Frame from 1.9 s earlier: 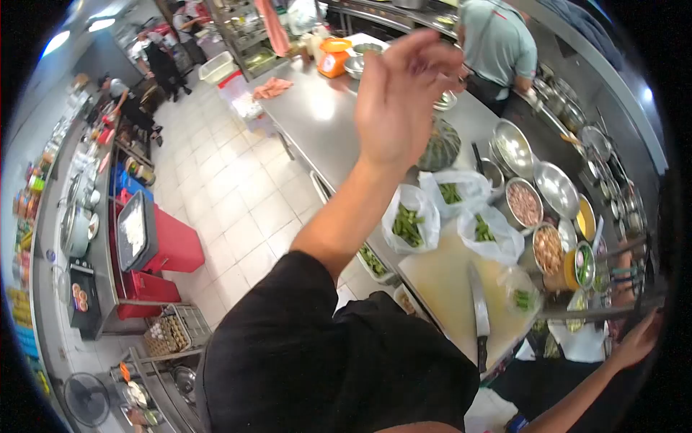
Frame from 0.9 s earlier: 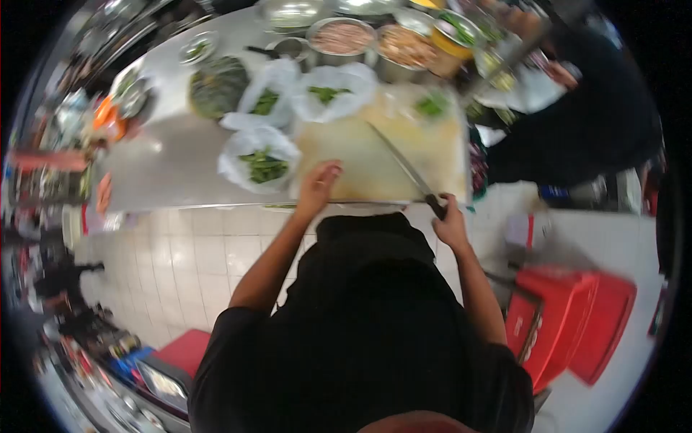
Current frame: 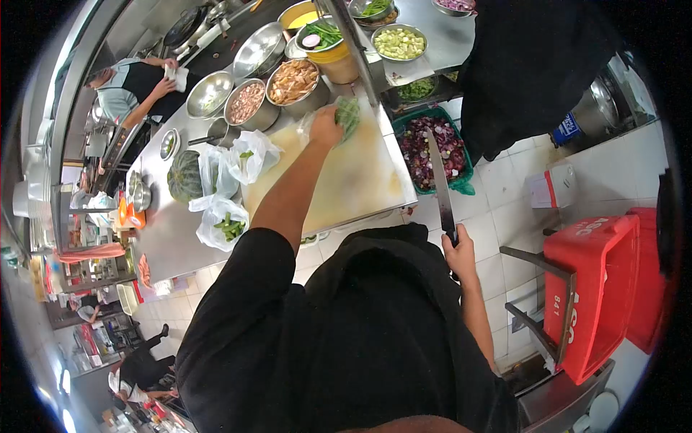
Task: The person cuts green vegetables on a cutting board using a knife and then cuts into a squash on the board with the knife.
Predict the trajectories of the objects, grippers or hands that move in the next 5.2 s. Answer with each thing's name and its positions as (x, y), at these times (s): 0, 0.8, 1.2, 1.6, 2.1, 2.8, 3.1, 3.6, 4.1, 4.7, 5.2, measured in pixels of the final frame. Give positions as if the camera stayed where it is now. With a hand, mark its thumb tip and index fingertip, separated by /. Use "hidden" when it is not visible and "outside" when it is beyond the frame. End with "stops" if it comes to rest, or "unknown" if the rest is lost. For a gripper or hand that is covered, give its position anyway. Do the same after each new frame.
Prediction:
black-handled kitchen knife: (443, 199) (374, 194) (369, 193) (372, 195) (361, 180) (384, 181) (376, 184) (375, 187) (375, 184) (365, 187) (368, 183)
clear plastic bag of okra: (339, 117) (322, 133) (320, 135) (330, 138) (320, 132) (320, 125) stops
left hand: (338, 123)/(336, 109) (319, 144)/(312, 134) (319, 147)/(308, 132) (317, 136)/(316, 126) (305, 134)/(312, 121) (318, 203)/(313, 185) (329, 190)/(322, 173) (336, 190)/(332, 178) stops
right hand: (444, 235)/(449, 235) (392, 222)/(395, 212) (390, 223)/(395, 214) (391, 221)/(395, 212) (372, 199)/(377, 193) (399, 212)/(404, 204) (392, 213)/(396, 205) (390, 215)/(396, 209) (393, 211)/(395, 200) (391, 216)/(367, 190) (389, 202)/(373, 178)

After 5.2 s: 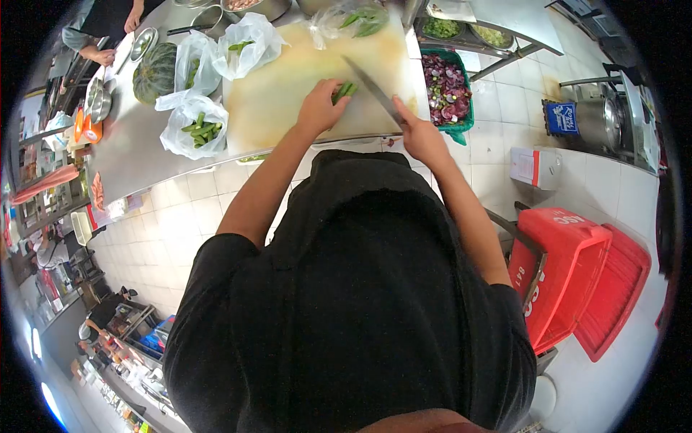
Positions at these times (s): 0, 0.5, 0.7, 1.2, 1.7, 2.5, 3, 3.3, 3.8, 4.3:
black-handled kitchen knife: (383, 101) (393, 104) (373, 113) (382, 133) (406, 138) (419, 146) (430, 143) (420, 148) (456, 133) (385, 137)
pair of green okra pods: (343, 92) (342, 96) (339, 101) (344, 96) (345, 100) (354, 102) (367, 102) (364, 100) (354, 99) (345, 89)
left hand: (346, 99)/(340, 84) (342, 108)/(335, 95) (340, 110)/(334, 100) (340, 108)/(333, 99) (323, 111)/(345, 103) (354, 124)/(357, 113) (383, 124)/(382, 108) (384, 123)/(381, 112) (361, 113)/(354, 99) (354, 98)/(340, 83)
right hand: (408, 127)/(396, 97) (413, 132)/(408, 103) (396, 139)/(386, 110) (409, 159)/(397, 129) (433, 172)/(424, 141) (438, 182)/(435, 151) (443, 179)/(446, 148) (433, 181)/(433, 150) (458, 156)/(464, 127) (398, 155)/(390, 124)

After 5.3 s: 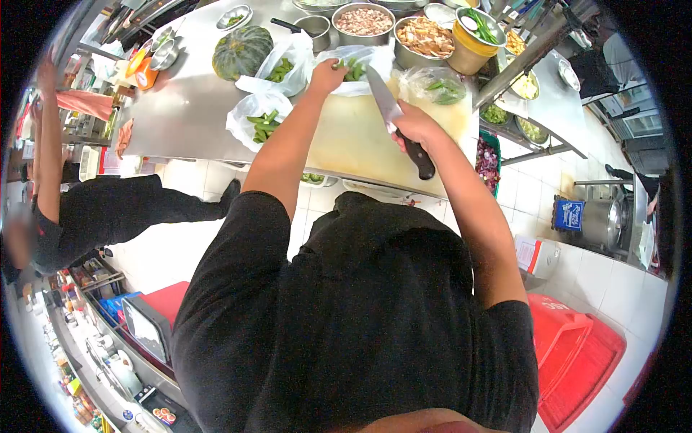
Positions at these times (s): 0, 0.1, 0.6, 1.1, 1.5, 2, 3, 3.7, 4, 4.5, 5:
black-handled kitchen knife: (394, 117) (405, 125) (430, 149) (443, 169) (459, 190) (470, 208) (470, 144) (441, 167) (439, 165) (433, 163) (484, 182)
small bunch of green okra pods: hidden hidden hidden hidden hidden hidden (427, 98) (417, 143) (415, 144) (416, 142) (406, 144)
left hand: (346, 68)/(338, 64) (345, 70)/(338, 65) (330, 65)/(327, 52) (318, 34)/(318, 26) (426, 85)/(431, 83) (447, 91)/(446, 78) (420, 101)/(421, 94) (410, 149)/(414, 138) (409, 151)/(413, 142) (412, 149)/(413, 139) (397, 151)/(397, 139)
right hand: (394, 122)/(395, 100) (403, 130)/(404, 110) (434, 166)/(437, 140) (444, 187)/(452, 159) (457, 210)/(468, 187) (465, 232)/(477, 212) (471, 157)/(475, 138) (451, 200)/(451, 172) (452, 202)/(451, 172) (449, 198)/(443, 166) (482, 201)/(489, 176)

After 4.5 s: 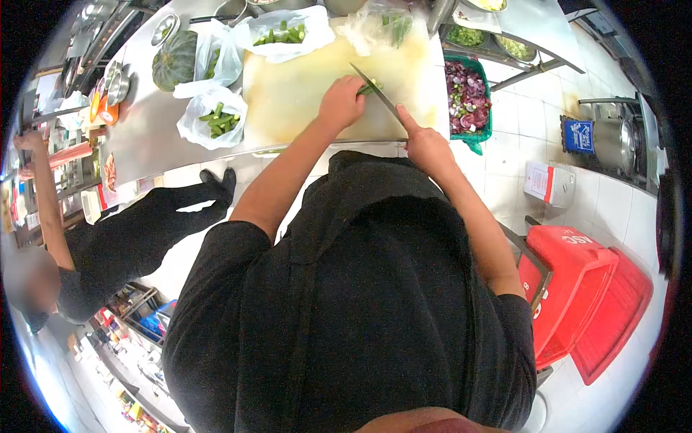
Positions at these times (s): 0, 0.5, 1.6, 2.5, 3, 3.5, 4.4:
black-handled kitchen knife: (389, 105) (456, 113) (427, 141) (427, 150) (429, 147) (467, 133) (381, 113)
small bunch of green okra pods: (367, 88) (355, 93) (355, 97) (367, 107) (382, 106) (375, 100) (338, 58)
left hand: (364, 96)/(363, 85) (347, 104)/(344, 91) (335, 101)/(350, 95) (362, 121)/(360, 111) (389, 121)/(381, 110) (378, 112)/(369, 97) (341, 67)/(333, 52)
right hand: (418, 141)/(402, 106) (459, 136)/(461, 105) (441, 173)/(440, 139) (439, 181)/(439, 150) (445, 181)/(441, 148) (471, 160)/(478, 130) (391, 127)/(380, 95)

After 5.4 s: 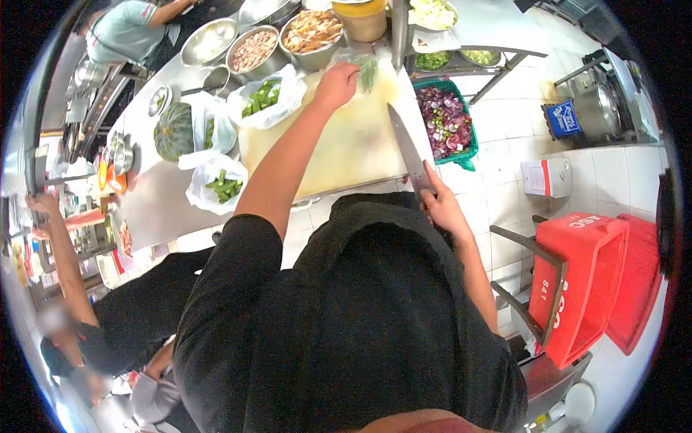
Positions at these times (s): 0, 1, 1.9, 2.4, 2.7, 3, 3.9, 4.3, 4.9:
black-handled kitchen knife: (413, 165) (422, 154) (400, 156) (412, 146) (385, 154) (396, 121) (371, 158) (457, 150) (376, 170)
clear plastic bag of okra: (358, 70) (353, 84) (342, 106) (348, 114) (346, 108) (366, 78) (355, 94) stops
single green okra pod: hidden hidden (344, 94) (330, 136) (329, 160) (337, 152) (338, 151) (334, 156) (333, 156)
left hand: (351, 74)/(356, 69) (365, 85)/(357, 72) (353, 105)/(340, 86) (327, 147)/(326, 133) (325, 167)/(325, 157) (334, 158)/(334, 151) (340, 155)/(336, 146) (332, 169)/(326, 158) (334, 166)/(328, 159)
right hand: (426, 194)/(426, 163) (434, 180)/(433, 149) (420, 180)/(410, 151) (429, 172)/(423, 141) (411, 171)/(393, 150) (415, 137)/(398, 113) (405, 182)/(384, 158) (464, 172)/(461, 144) (404, 187)/(384, 164)

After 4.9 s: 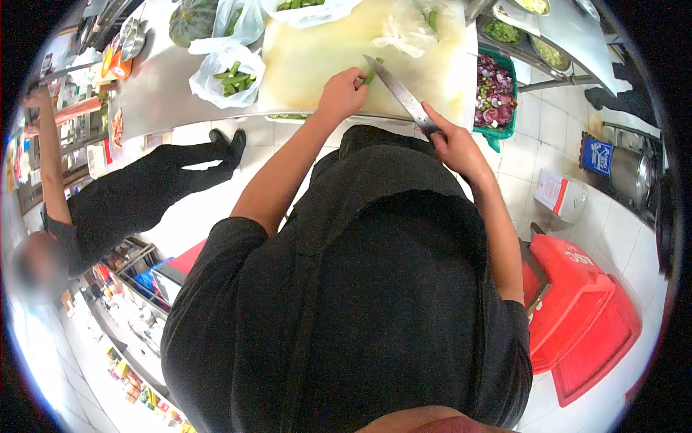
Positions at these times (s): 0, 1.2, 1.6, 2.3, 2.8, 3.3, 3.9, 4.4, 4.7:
black-handled kitchen knife: (414, 107) (441, 135) (438, 129) (493, 129) (494, 156) (483, 138) (488, 154) (487, 146) (486, 108)
single green okra pod: (369, 76) (383, 84) (382, 79) (385, 44) (365, 42) outside hidden hidden hidden
left hand: (366, 87)/(361, 78) (382, 100)/(381, 94) (378, 92)/(377, 85) (384, 51)/(384, 36) (363, 48)/(363, 38) outside (417, 12)/(417, 5) (437, 23)/(430, 4) (434, 32)/(431, 13)
right hand: (438, 137)/(426, 104) (469, 173)/(457, 138) (458, 165)/(453, 130) (489, 164)/(499, 135) (481, 192)/(495, 170) (480, 169)/(495, 142) (482, 179)/(499, 155) (480, 179)/(497, 154) (481, 128)/(499, 103)

